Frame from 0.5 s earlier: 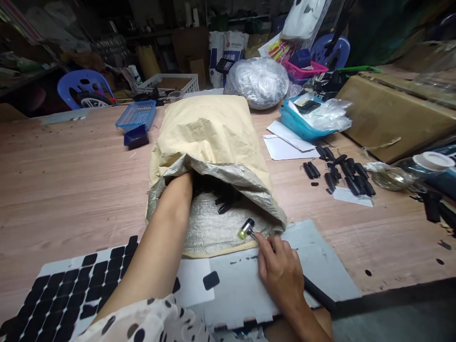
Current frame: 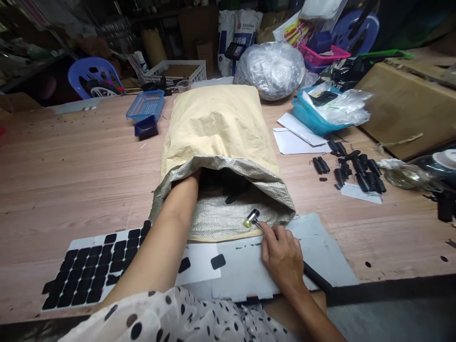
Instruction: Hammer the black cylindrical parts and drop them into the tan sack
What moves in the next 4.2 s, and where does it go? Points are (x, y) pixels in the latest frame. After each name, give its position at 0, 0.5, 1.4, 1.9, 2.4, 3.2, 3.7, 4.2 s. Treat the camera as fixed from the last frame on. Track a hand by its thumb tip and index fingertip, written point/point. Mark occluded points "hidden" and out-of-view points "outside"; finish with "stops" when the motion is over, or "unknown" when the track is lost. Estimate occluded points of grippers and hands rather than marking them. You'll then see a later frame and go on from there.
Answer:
small mallet with yellow tip and black handle: (279, 245) (275, 235) (277, 232) (278, 232) (278, 230) (279, 283) (278, 281) (285, 258)
black cylindrical part: hidden hidden (221, 226) (222, 222) (238, 241) (237, 241) (238, 240) (242, 241)
right hand: (268, 235)/(258, 222) (264, 230)/(257, 216) (266, 226)/(259, 214) (266, 225)/(260, 213) (265, 222)/(258, 211) (265, 267)/(252, 249) (263, 266)/(249, 248) (272, 246)/(261, 232)

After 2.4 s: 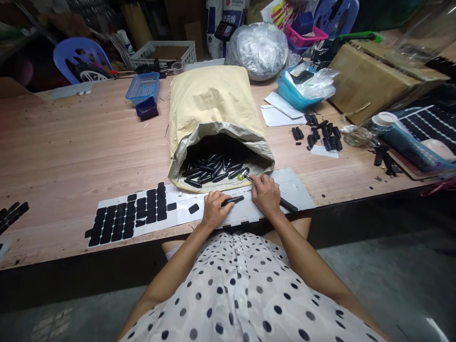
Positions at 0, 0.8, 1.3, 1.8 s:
small mallet with yellow tip and black handle: (264, 188) (263, 216) (263, 216) (269, 203)
right hand: (254, 183)/(249, 176) (254, 208)/(244, 199) (252, 208)/(241, 198) (259, 196)/(251, 188)

